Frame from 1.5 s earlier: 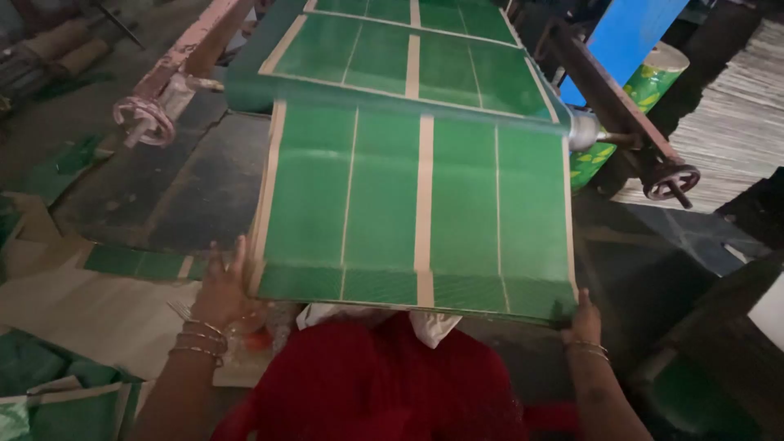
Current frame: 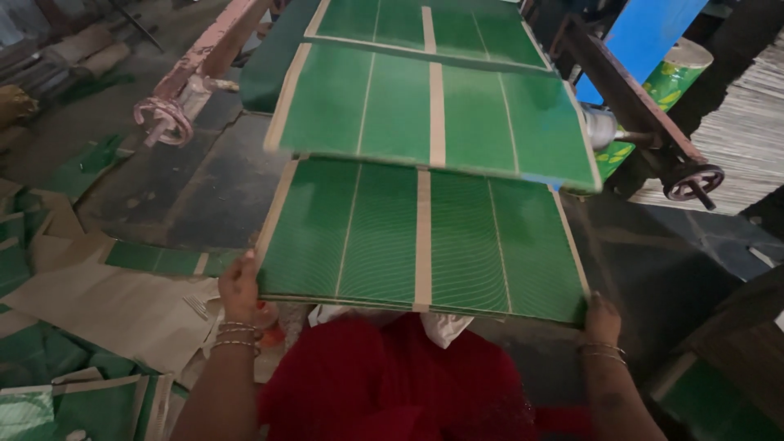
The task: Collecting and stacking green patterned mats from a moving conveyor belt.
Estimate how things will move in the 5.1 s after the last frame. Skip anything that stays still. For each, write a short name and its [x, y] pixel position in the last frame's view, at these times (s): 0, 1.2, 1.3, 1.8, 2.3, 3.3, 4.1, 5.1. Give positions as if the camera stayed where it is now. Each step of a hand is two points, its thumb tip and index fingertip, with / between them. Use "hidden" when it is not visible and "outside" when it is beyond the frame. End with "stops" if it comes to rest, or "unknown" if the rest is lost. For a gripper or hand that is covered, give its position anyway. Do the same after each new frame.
stack of green patterned mats: [421, 239] [423, 248] [423, 254] [426, 226] [425, 252] [420, 271] [422, 254] [426, 243]
left hand: [252, 253]/[255, 255] [259, 259]/[256, 246] [257, 258]/[255, 246] [259, 255]/[262, 254] [273, 263]/[260, 243] [250, 243]/[211, 232] [260, 248]/[235, 235] [266, 248]/[257, 243]
right hand: [597, 294]/[593, 294] [600, 295]/[595, 289] [599, 298]/[595, 293] [595, 295]/[597, 288] [595, 295]/[596, 289] [597, 287]/[601, 287] [617, 293]/[611, 294] [595, 289]/[596, 289]

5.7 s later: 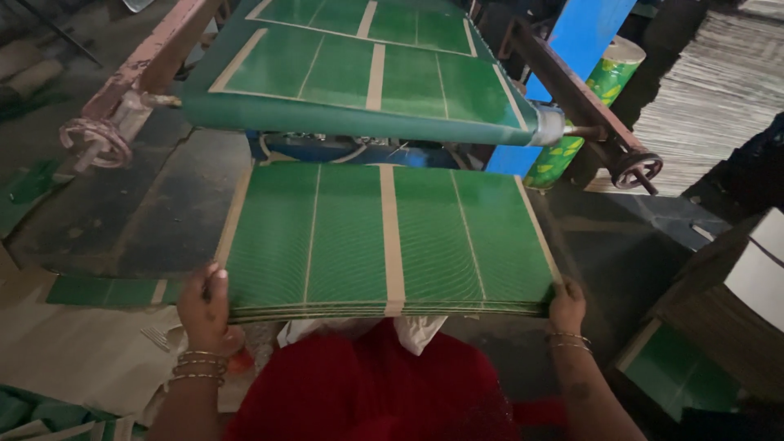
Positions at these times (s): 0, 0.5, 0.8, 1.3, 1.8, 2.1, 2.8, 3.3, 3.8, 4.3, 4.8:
stack of green patterned mats: [391, 239] [390, 254] [390, 272] [388, 237] [390, 274] [388, 233] [385, 263] [390, 232] [385, 241] [389, 236] [391, 248]
left hand: [221, 273]/[216, 267] [231, 275]/[219, 265] [227, 269]/[154, 256] [226, 272]/[208, 262] [223, 270]/[171, 252] [216, 270]/[207, 266] [216, 273]/[171, 260] [224, 276]/[205, 264] [217, 271]/[176, 260] [222, 276]/[204, 263] [227, 275]/[202, 260]

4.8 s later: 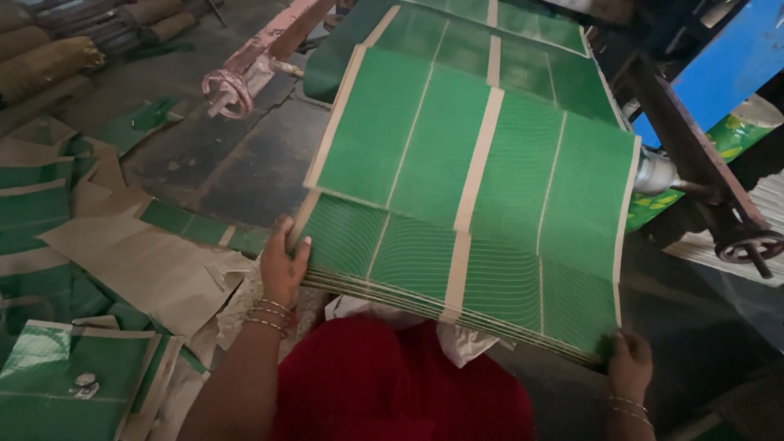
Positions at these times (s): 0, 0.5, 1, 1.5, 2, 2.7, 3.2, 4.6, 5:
stack of green patterned mats: [461, 257] [460, 244] [460, 262] [461, 244] [458, 258] [470, 245] [472, 238] [470, 240] [466, 245]
left hand: [307, 239]/[289, 220] [300, 237]/[288, 222] [300, 235]/[286, 221] [296, 233]/[286, 222] [299, 231]/[283, 213] [296, 219]/[287, 217] [303, 224]/[292, 222] stops
right hand: [618, 336]/[622, 331] [620, 337]/[624, 331] [623, 336]/[630, 332] [623, 339]/[625, 335] [621, 332]/[620, 327] [632, 335]/[637, 336] [636, 330]/[649, 327] [636, 333]/[645, 335] [639, 332]/[640, 329]

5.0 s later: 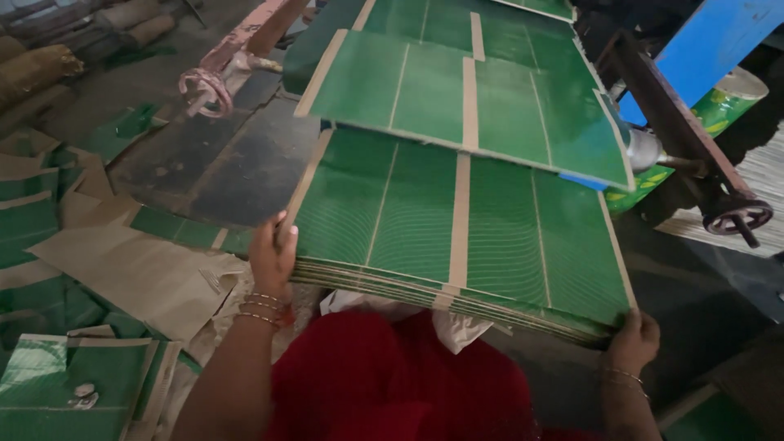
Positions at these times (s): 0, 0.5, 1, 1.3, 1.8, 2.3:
stack of green patterned mats: [459, 235] [454, 240] [467, 253] [454, 263] [466, 234] [462, 241]
left hand: [293, 227]/[282, 214] [288, 227]/[266, 204] [294, 229]/[284, 219] [287, 224]/[267, 204] [282, 227]/[280, 209] [311, 224]/[288, 194]
right hand: [635, 313]/[636, 310] [635, 321]/[642, 317] [690, 366]/[671, 329] [674, 328]/[640, 316] [702, 358]/[668, 320] [695, 342]/[658, 318]

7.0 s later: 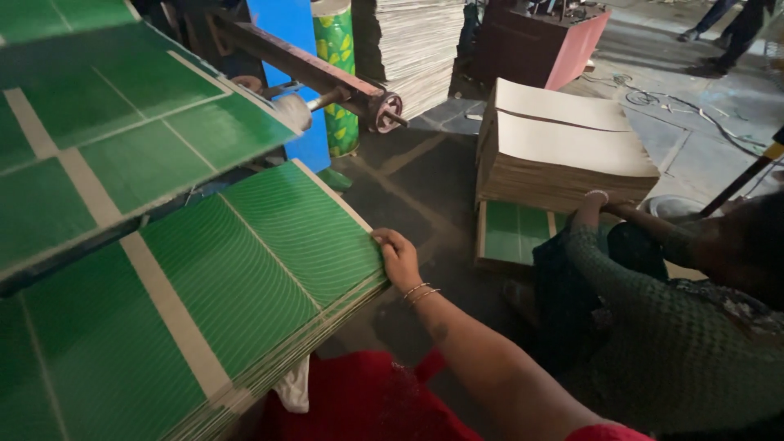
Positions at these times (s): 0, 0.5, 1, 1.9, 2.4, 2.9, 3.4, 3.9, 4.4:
stack of green patterned mats: [172, 318] [192, 344] [176, 343] [168, 323] [155, 339] [163, 332] [119, 383] [182, 334] [353, 265]
right hand: [385, 244]/[375, 231] [382, 235]/[382, 224] [386, 230]/[385, 223] [388, 223]/[389, 213] [382, 221]/[382, 208] [366, 233]/[368, 216] [296, 336]/[284, 282] [320, 315]/[324, 288] [292, 426]/[261, 380]

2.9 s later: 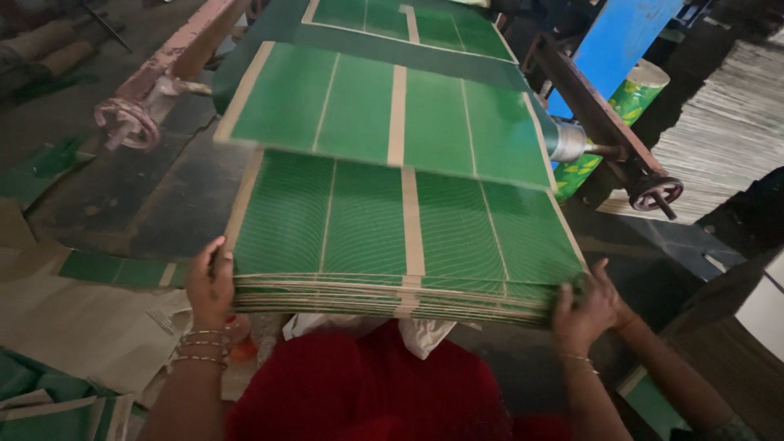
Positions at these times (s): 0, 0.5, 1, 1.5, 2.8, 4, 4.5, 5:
stack of green patterned mats: [407, 239] [402, 251] [432, 251] [585, 306] outside hidden hidden hidden
stack of green patterned mats: hidden hidden hidden hidden [396, 231] [385, 240] [385, 267] [401, 234]
left hand: [227, 254]/[221, 239] [201, 257]/[168, 243] [265, 258]/[262, 242] [305, 246]/[306, 233] [220, 313]/[218, 312] unknown
right hand: [562, 286]/[573, 274] [469, 316]/[493, 271] [498, 317]/[512, 300] [451, 376]/[455, 326] [567, 312]/[566, 313] [562, 311]/[564, 306] [570, 316]/[565, 310] [580, 311]/[583, 307]

